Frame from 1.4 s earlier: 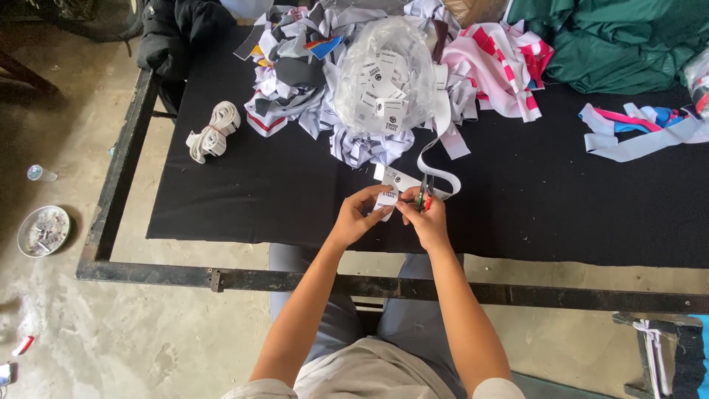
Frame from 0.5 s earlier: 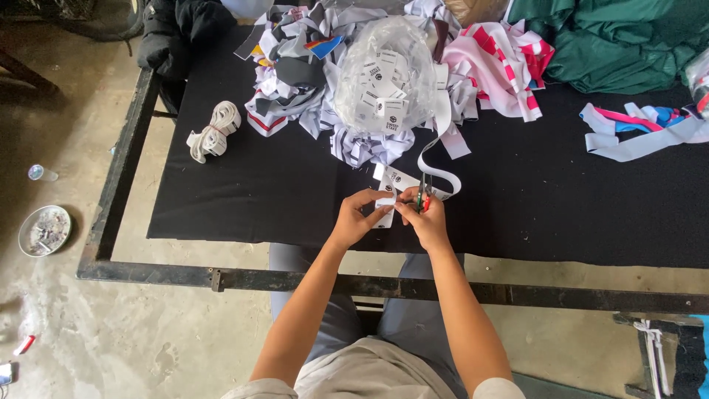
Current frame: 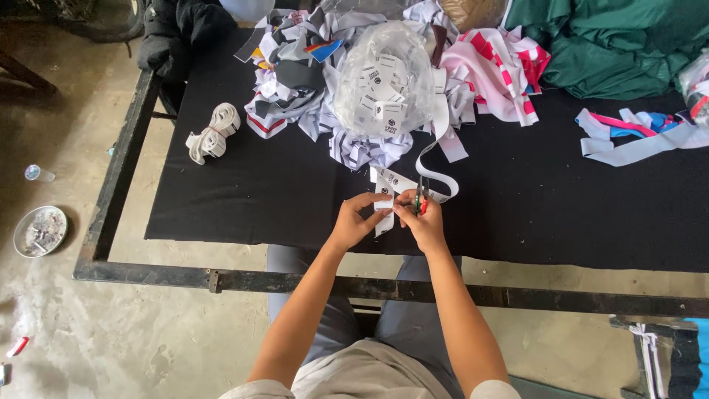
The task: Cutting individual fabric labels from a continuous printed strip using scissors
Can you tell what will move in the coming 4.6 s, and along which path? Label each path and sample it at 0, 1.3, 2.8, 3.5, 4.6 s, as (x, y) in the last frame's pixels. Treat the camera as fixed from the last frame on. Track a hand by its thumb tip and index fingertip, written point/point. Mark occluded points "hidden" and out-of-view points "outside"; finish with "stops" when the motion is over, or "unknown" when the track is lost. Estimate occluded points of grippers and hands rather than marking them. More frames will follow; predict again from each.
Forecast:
red and green thread snips: (421, 198) (410, 201) (400, 198) stops
left hand: (390, 210)/(392, 199) (379, 202)/(377, 188) (388, 211)/(389, 192) stops

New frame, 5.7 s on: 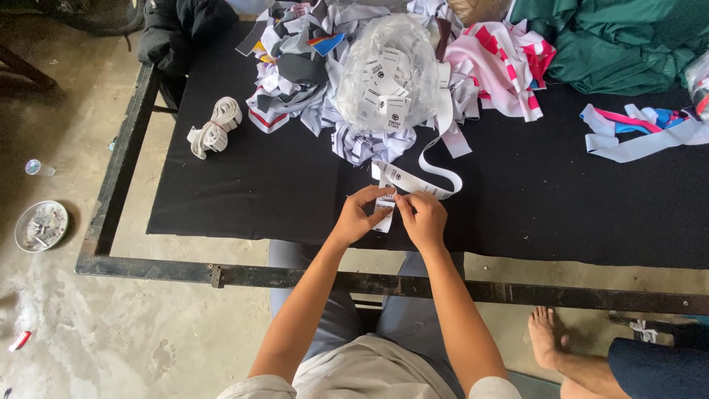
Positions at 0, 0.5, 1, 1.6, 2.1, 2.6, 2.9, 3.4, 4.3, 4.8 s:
red and green thread snips: (402, 194) (402, 194) (402, 194) (404, 198) (419, 172) (416, 54) (407, 60) (401, 84) (413, 101) (410, 148)
long white printed label strip: (412, 183) (412, 183) (413, 183) (411, 182) (396, 174) (412, 179) (410, 178) (411, 178) (407, 179) (419, 183)
cut white printed label: hidden hidden hidden (383, 200) (395, 192) (392, 67) hidden hidden hidden hidden
left hand: (392, 209)/(395, 191) (392, 210)/(396, 192) (393, 211)/(394, 189) (393, 210)/(388, 186) (393, 203)/(390, 185) (396, 207)/(399, 196) (397, 207)/(401, 195) (397, 209)/(402, 197) (397, 203)/(398, 196) (376, 191)/(379, 187)
right hand: (394, 195)/(402, 207) (393, 195)/(402, 206) (395, 194)/(401, 208) (390, 202)/(394, 198) (400, 171)/(409, 179) (399, 62)/(403, 68) (397, 71)/(411, 63) (399, 100)/(405, 86) (403, 96)/(410, 97) (403, 193)/(397, 184)

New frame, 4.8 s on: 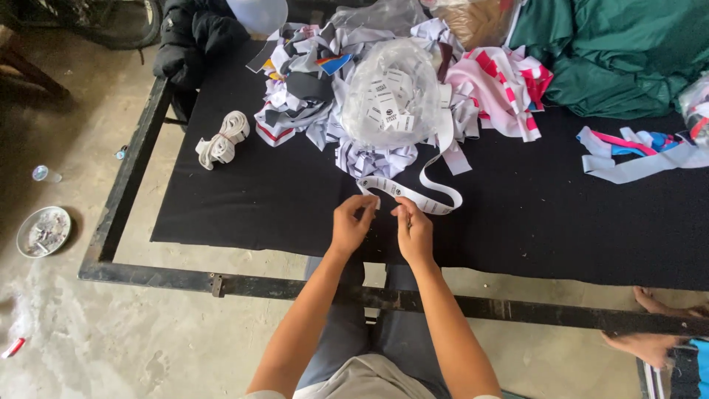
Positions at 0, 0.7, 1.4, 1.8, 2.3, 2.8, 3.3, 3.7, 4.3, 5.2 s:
red and green thread snips: (408, 164) (403, 221) (442, 216) (472, 220) (489, 225) (433, 218) (420, 219) (396, 246) (443, 218) (448, 218)
long white printed label strip: (417, 198) (412, 197) (400, 198) (400, 194) (407, 205) (396, 214) (393, 206) (379, 214) (401, 236) (394, 217)
left hand: (375, 205)/(378, 201) (376, 208)/(368, 180) (361, 212)/(364, 182) (316, 200)/(309, 187) (295, 200)/(288, 194) (383, 207)/(375, 187) (381, 213)/(390, 219) (377, 212)/(381, 210) (393, 257)/(393, 251) (386, 224)/(389, 221)
right hand: (401, 207)/(396, 199) (389, 217)/(382, 196) (418, 212)/(419, 182) (457, 208)/(467, 185) (478, 209)/(483, 190) (419, 209)/(410, 198) (402, 228)/(386, 214) (385, 266)/(368, 261) (424, 216)/(416, 196) (435, 206)/(430, 192)

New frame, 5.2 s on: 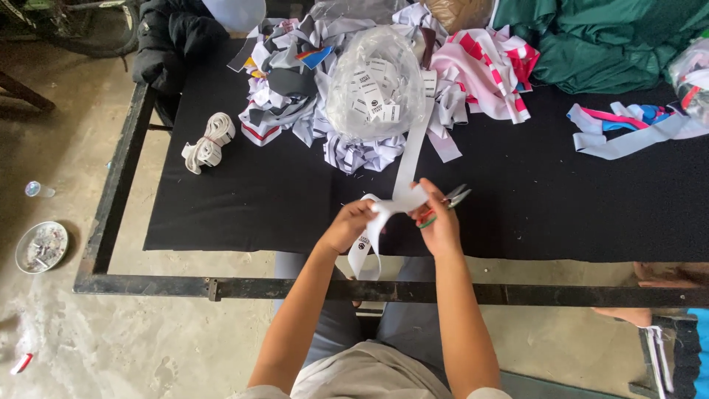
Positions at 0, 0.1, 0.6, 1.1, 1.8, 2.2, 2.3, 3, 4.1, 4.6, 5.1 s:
red and green thread snips: (443, 206) (439, 207) (428, 201) (416, 195) (394, 212) (407, 205) (410, 203) (425, 195) (444, 190) (404, 211) (397, 212)
long white printed label strip: (388, 208) (384, 195) (375, 189) (378, 180) (365, 178) (375, 193) (373, 202) (386, 195) (397, 200) (385, 193) (385, 184)
left hand: (379, 216)/(382, 213) (366, 199)/(370, 201) (334, 186)/(338, 183) (340, 187)/(330, 177) (387, 219)/(388, 188) (377, 204)/(367, 178) (369, 200)/(359, 175) (377, 206)/(371, 182) (382, 213)/(375, 184) (367, 198)/(361, 178) (369, 197)/(364, 178)
right hand: (429, 195)/(423, 180) (425, 197)/(420, 182) (413, 197)/(410, 193) (407, 188)/(404, 189) (394, 201)/(387, 207) (402, 195)/(387, 186) (394, 197)/(382, 185) (410, 190)/(399, 177) (427, 185)/(422, 172) (392, 201)/(385, 182) (387, 206)/(373, 188)

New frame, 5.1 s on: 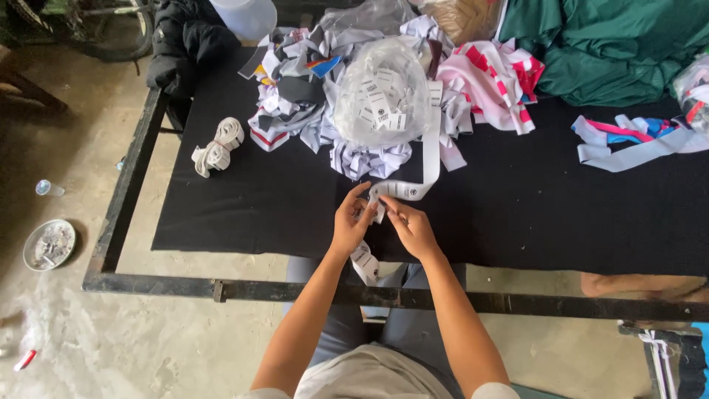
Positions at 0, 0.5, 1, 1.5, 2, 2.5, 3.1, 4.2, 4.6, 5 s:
red and green thread snips: (401, 218) (403, 216) (440, 200) (414, 211) (468, 207) (416, 209) (445, 200) (398, 224) (447, 204) (468, 196)
long white printed label strip: (390, 191) (380, 196) (400, 190) (383, 196) (411, 201) (389, 192) (401, 195) (375, 192) (401, 199) (408, 189)
left hand: (374, 203)/(370, 184) (382, 213)/(372, 182) (382, 214)/(376, 188) (384, 213)/(371, 185) (379, 217)/(376, 199) (389, 218)/(369, 181) (368, 203)/(363, 184) (370, 206)/(365, 181) (386, 216)/(371, 181) (365, 202)/(357, 179)
right hand: (391, 212)/(378, 194) (388, 212)/(381, 197) (420, 195)/(415, 195) (396, 213)/(387, 196) (457, 194)/(461, 172) (397, 211)/(395, 223) (427, 199)/(434, 179) (385, 217)/(378, 194) (439, 191)/(430, 174) (456, 192)/(465, 177)

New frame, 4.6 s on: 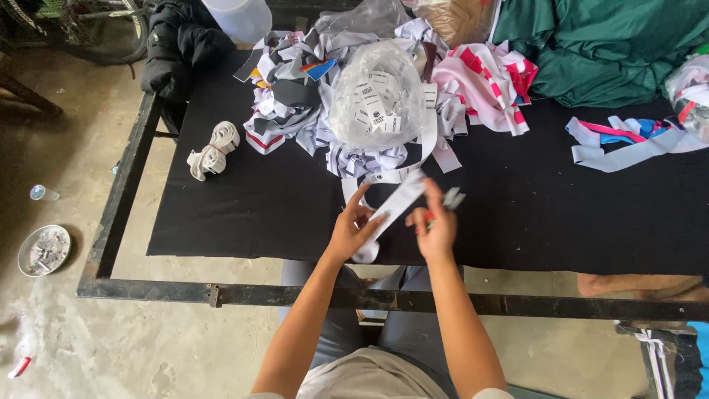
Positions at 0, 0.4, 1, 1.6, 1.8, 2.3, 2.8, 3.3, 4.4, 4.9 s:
red and green thread snips: (443, 206) (464, 198) (400, 225) (466, 192) (498, 171) (552, 131) (420, 210) (440, 201) stops
long white printed label strip: (397, 202) (404, 191) (386, 195) (414, 199) (433, 186) (463, 152) (401, 197) (398, 196) (411, 184) (407, 203)
left hand: (382, 219)/(367, 184) (361, 205)/(353, 182) (377, 213)/(372, 191) (390, 233)/(388, 204) (391, 239)/(392, 220) (383, 224)/(376, 222) (325, 190)/(328, 194) (358, 203)/(354, 197) (389, 223)/(378, 194) (385, 230)/(381, 232)
right hand: (435, 193)/(425, 177) (452, 193)/(461, 179) (384, 222)/(379, 195) (447, 187)/(447, 170) (479, 160)/(482, 140) (539, 116)/(549, 89) (419, 220)/(417, 211) (357, 215)/(348, 210) (393, 184)/(386, 175) (410, 195)/(401, 184)

